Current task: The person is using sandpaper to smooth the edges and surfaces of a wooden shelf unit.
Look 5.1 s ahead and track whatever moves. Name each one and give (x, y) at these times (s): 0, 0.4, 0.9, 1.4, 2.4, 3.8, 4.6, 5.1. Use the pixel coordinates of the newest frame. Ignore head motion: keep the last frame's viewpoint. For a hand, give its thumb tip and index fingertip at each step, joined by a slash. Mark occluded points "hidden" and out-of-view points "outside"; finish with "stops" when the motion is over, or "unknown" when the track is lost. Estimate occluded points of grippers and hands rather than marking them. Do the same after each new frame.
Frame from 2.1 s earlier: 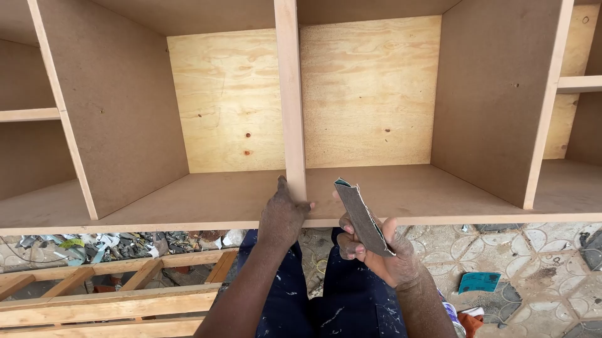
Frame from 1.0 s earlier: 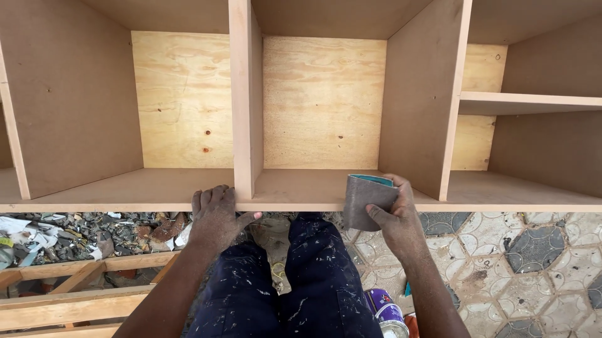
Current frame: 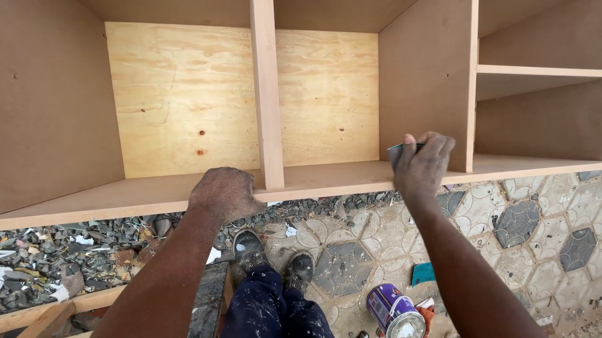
folded grey sandpaper with teal backing: (400, 157) (341, 164) (344, 161) (356, 163) (400, 148) (356, 155) (378, 161) (412, 168)
left hand: (261, 206)/(246, 196) (264, 208)/(249, 198) (262, 208)/(248, 196) (260, 207)/(247, 195) (263, 209)/(246, 196) (262, 209)/(246, 199) (266, 180)/(243, 199) (246, 174)/(235, 186)
right hand: (407, 136)/(422, 143) (339, 148)/(346, 134) (351, 143)/(359, 143) (362, 148)/(365, 136) (414, 135)/(425, 130) (370, 143)/(364, 144) (392, 153)/(395, 152) (412, 149)/(418, 151)

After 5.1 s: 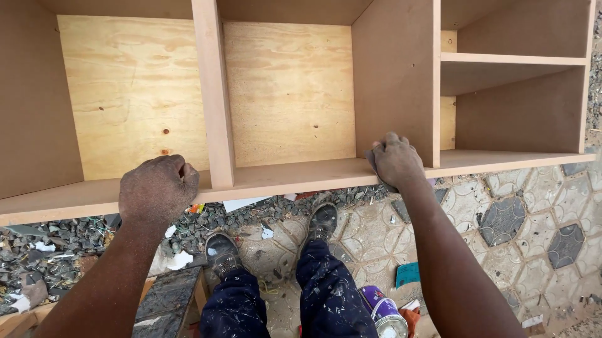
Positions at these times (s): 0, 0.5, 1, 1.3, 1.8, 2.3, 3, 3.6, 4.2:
folded grey sandpaper with teal backing: (375, 164) (396, 156) (467, 154) (347, 148) (305, 154) (328, 153) (379, 180) (460, 159) (357, 182)
left hand: (189, 170)/(180, 183) (285, 168)/(269, 179) (283, 174)/(271, 186) (271, 173)/(264, 182) (269, 173)/(265, 184) (271, 163)/(272, 178) (270, 163)/(268, 176) (280, 154)/(271, 176) (202, 143)/(212, 162)
right hand: (374, 144)/(382, 147) (402, 142)/(404, 144) (489, 139)/(488, 144) (355, 132)/(357, 137) (312, 142)/(316, 140) (340, 139)/(339, 143) (415, 177)/(408, 187) (480, 147)/(487, 137) (343, 196)/(353, 152)

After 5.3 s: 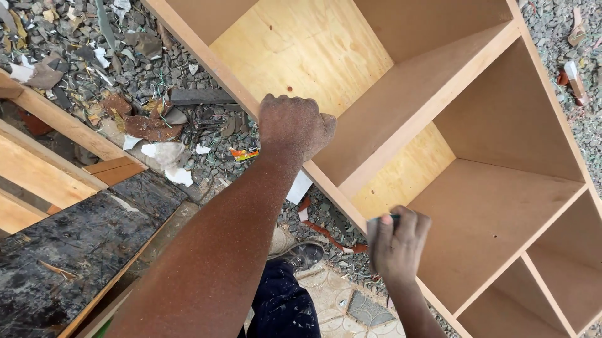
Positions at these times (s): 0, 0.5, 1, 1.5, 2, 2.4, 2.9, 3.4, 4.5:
folded grey sandpaper with teal backing: (375, 235) (361, 204) (342, 173) (341, 166) (343, 177) (336, 190) (267, 126) (304, 181) (352, 221)
left hand: (320, 115)/(305, 122) (324, 109)/(309, 114) (321, 103)/(311, 108) (316, 105)/(309, 105) (286, 109)/(269, 80) (323, 205)/(304, 183) (312, 200)/(301, 186) (321, 196)/(308, 192) (317, 189)/(300, 173)
right hand: (385, 216)/(392, 211) (372, 188)/(381, 180) (351, 146)/(361, 154) (352, 148)/(369, 143) (351, 157)/(364, 151) (344, 163)/(345, 152) (272, 99)/(278, 104) (309, 159)/(313, 160) (363, 204)/(362, 202)

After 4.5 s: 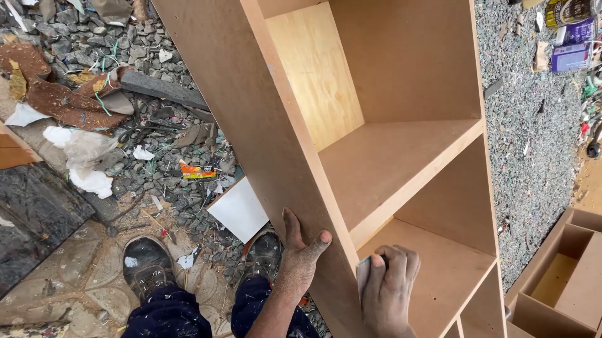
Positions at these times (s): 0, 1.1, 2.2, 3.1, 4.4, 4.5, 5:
folded grey sandpaper with teal backing: (365, 277) (356, 220) (347, 111) (370, 133) (364, 203) (361, 200) (370, 210)
left hand: (325, 232)/(286, 209) (293, 8)/(264, 14) (287, 22)/(271, 28) (299, 133)/(287, 118) (332, 161)/(300, 128) (334, 158)/(301, 126) (347, 151)/(309, 107)
right hand: (381, 258)/(377, 255) (378, 202)/(377, 200) (370, 113)/(353, 120) (378, 142)/(384, 139) (380, 224)/(370, 226) (377, 224)/(367, 225) (372, 221)/(393, 249)

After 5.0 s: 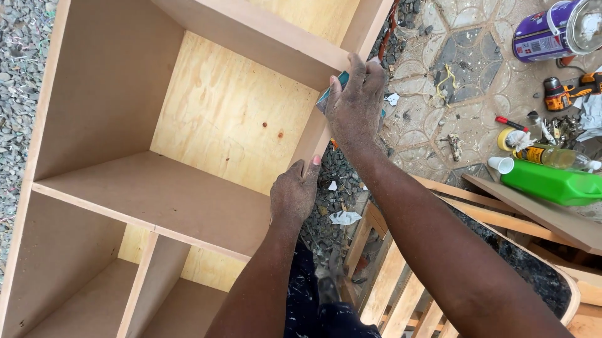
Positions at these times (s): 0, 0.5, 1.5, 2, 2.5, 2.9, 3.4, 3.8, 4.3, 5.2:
folded grey sandpaper with teal backing: (331, 94) (347, 97) (361, 88) (364, 88) (356, 108) (385, 1) (353, 120) (336, 145) (314, 189) (315, 184)
left hand: (317, 157)/(305, 184) (293, 157)/(304, 163) (290, 160)/(303, 171) (290, 169)/(308, 172) (286, 170)/(305, 168) (286, 171)/(307, 175) (259, 178)/(281, 178) (251, 220)/(266, 231) (263, 224)/(274, 234) (280, 212)/(285, 229)
right hand: (335, 78)/(352, 56) (338, 92)/(361, 70) (352, 76)/(371, 62) (355, 77)/(374, 62) (366, 92)/(371, 89) outside (343, 166)/(312, 155) (328, 185)/(303, 179) (308, 234)/(281, 229) (303, 184)/(315, 163)

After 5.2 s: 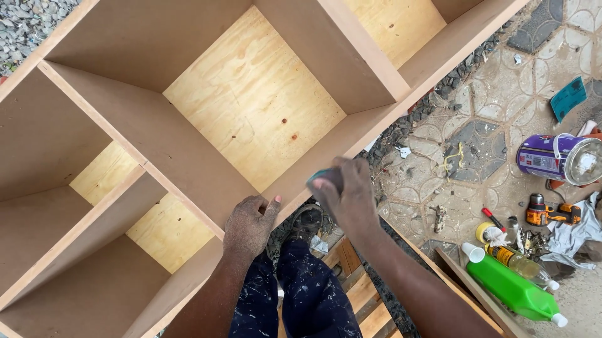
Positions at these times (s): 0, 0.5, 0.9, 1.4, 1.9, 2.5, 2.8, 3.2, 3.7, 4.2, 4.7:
folded grey sandpaper with teal backing: (326, 183) (328, 185) (368, 150) (361, 101) (305, 146) (276, 190) (432, 78) (401, 104) hidden hidden hidden
left hand: (279, 197)/(274, 218) (276, 198)/(272, 217) (268, 204)/(268, 221) (263, 214)/(271, 223) (255, 211)/(272, 216) (246, 204)/(260, 215) (250, 195)/(263, 215) (253, 200)/(268, 211) (244, 194)/(262, 205) (219, 181)/(224, 192) (228, 205)/(221, 202)
right hand: (316, 177)/(333, 163) (322, 176)/(334, 162) (365, 134)/(380, 126) (374, 79)/(383, 82) (307, 133)/(321, 133) (289, 177)/(288, 165) (453, 64)/(464, 65) (419, 95)/(421, 102) (293, 138)/(306, 145) (248, 179)/(260, 180) (236, 200)/(247, 199)

